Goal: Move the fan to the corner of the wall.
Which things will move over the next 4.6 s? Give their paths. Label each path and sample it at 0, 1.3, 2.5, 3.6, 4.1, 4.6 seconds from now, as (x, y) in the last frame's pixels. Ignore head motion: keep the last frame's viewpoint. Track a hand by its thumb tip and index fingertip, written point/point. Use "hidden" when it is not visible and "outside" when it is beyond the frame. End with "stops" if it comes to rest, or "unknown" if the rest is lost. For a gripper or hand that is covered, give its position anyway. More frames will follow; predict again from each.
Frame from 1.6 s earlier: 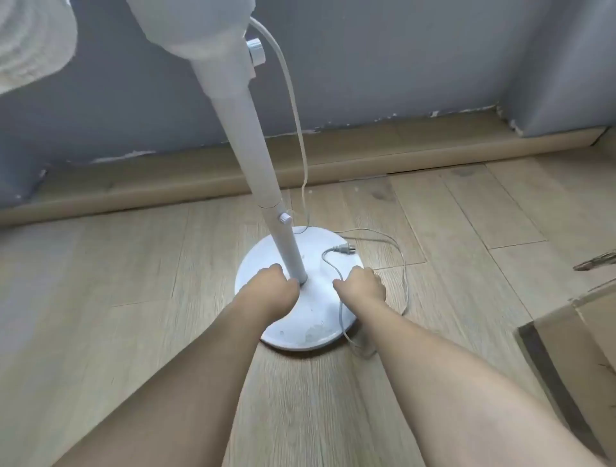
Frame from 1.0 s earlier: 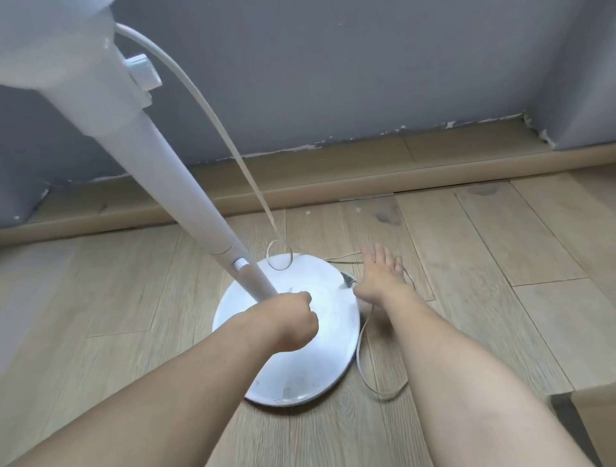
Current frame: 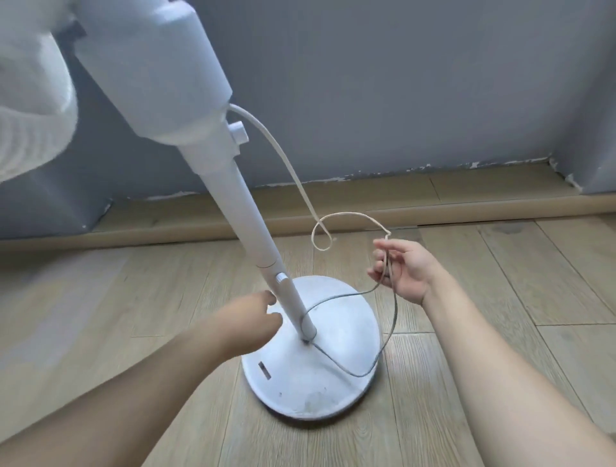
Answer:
white pedestal fan: (212, 154) (171, 107) hidden hidden hidden hidden
left hand: (275, 311)/(277, 293) (230, 167)/(225, 175) unknown
right hand: (375, 244)/(377, 247) (343, 186)/(352, 211) unknown

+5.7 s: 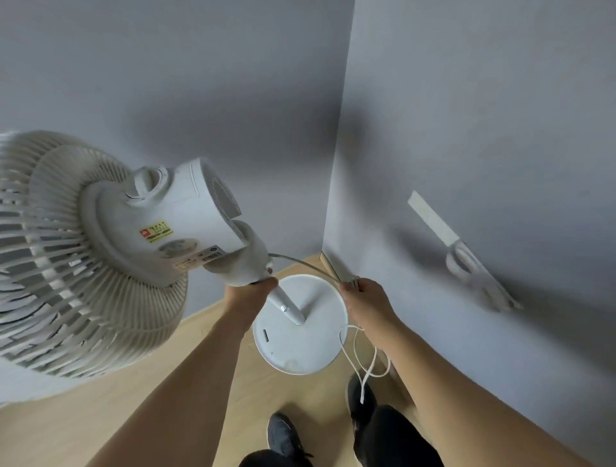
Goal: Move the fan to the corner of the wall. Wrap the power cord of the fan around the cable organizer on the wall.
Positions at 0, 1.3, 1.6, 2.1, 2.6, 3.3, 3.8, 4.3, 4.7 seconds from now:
white pedestal fan: (207, 250) (283, 271) (296, 257) (300, 264) (307, 289) stops
white fan power cord: (354, 287) (373, 282) (374, 281) (379, 283) (397, 273) (463, 304) (470, 331) (465, 310) (475, 308)
left hand: (275, 282)/(272, 272) (305, 283)/(299, 286) (312, 275)/(306, 278) (318, 279)/(311, 281) (344, 273)/(338, 260) (408, 256)/(408, 260) (411, 262)/(407, 263) (411, 242)/(415, 246) (415, 241)/(415, 242)
right hand: (344, 284)/(353, 297) (365, 279)/(373, 288) (368, 279)/(374, 288) (374, 286)/(382, 289) (398, 282)/(395, 289) (482, 313)/(476, 325) (483, 335)/(463, 318) (502, 329)/(494, 341) (531, 331)/(519, 337)

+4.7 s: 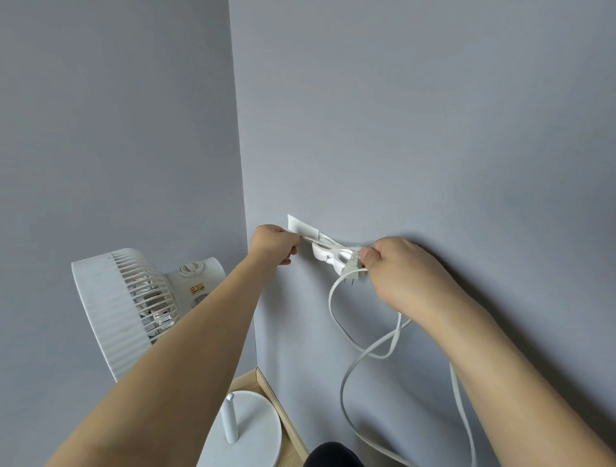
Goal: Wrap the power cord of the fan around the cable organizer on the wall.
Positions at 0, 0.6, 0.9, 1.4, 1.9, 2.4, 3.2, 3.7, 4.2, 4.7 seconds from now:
white fan power cord: (346, 279) (352, 283) (361, 311) (350, 303) (297, 300) (279, 286) (282, 293) (291, 295) (288, 283) (288, 279)
left hand: (293, 243)/(293, 244) (302, 242)/(300, 243) (311, 258)/(309, 257) (280, 277)/(290, 287) (260, 296)/(274, 297) (263, 311)/(274, 317) (280, 309)/(282, 313) (291, 319)/(284, 324) (281, 294)/(290, 281) (277, 281)/(277, 258)
right hand: (365, 245)/(369, 266) (388, 269)/(383, 271) (391, 290)/(383, 280) (352, 319)/(350, 325) (312, 291)/(302, 291) (288, 267)/(288, 254) (289, 272)/(288, 253) (283, 268)/(283, 258) (291, 271)/(285, 261) (292, 266)/(290, 252)

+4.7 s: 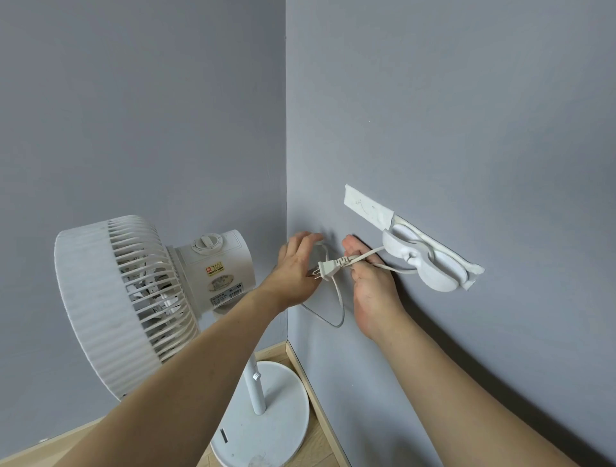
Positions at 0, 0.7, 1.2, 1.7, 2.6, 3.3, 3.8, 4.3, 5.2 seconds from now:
white fan power cord: (337, 270) (334, 265) (331, 253) (346, 171) (477, 291) (407, 367) (367, 339) (337, 330) (324, 340)
left hand: (322, 268)/(323, 239) (306, 267)/(319, 267) (307, 236)/(311, 242) (326, 143)/(321, 150) (549, 259)/(558, 278) (425, 359)/(438, 349) (366, 322)/(373, 315) (333, 332)/(330, 350) (297, 336)/(315, 344)
right hand: (344, 255)/(344, 236) (347, 254)/(339, 246) (341, 253)/(340, 255) (370, 259)/(359, 253) (539, 416)/(514, 391) unknown

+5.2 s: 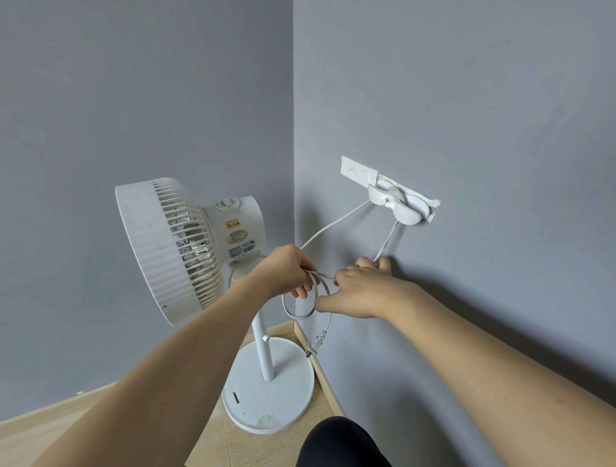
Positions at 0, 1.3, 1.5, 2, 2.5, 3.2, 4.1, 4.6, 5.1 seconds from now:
white fan power cord: (322, 279) (342, 253) (336, 237) (324, 214) (325, 206) (355, 125) (354, 204) (381, 278) (345, 273)
left hand: (300, 278)/(316, 285) (288, 232)/(302, 231) (288, 220)/(306, 220) (310, 205)/(324, 171) (300, 179)/(300, 189) (317, 84)/(315, 103) (352, 216)/(345, 235) (355, 290)/(346, 296) (318, 288)/(313, 292)
right hand: (315, 299)/(337, 291) (363, 279)/(356, 272) (356, 254)/(350, 251) (340, 219)/(333, 221) (348, 255)/(342, 232) (399, 139)/(393, 152) (452, 155)/(444, 174) (443, 241)/(425, 241) (385, 254)/(392, 260)

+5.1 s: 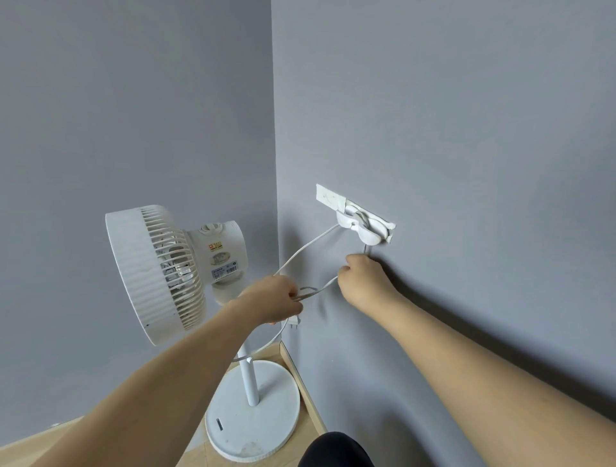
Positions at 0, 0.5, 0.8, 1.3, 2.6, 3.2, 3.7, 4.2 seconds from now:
white fan power cord: (318, 289) (301, 269) (300, 271) (301, 275) (306, 260) (302, 258) (301, 247) (307, 234)
left hand: (294, 304)/(289, 308) (284, 279)/(287, 270) (284, 276)/(286, 269) (287, 283)/(284, 266) (295, 264)/(293, 275) (292, 270)/(298, 264) (283, 202)/(276, 190) (282, 173)/(286, 158)
right hand: (352, 271)/(356, 275) (335, 258)/(325, 260) (332, 260)/(323, 262) (330, 263)/(322, 264) (330, 264)/(323, 259) (328, 262)/(323, 260) (331, 257)/(328, 250) (329, 266)/(324, 230)

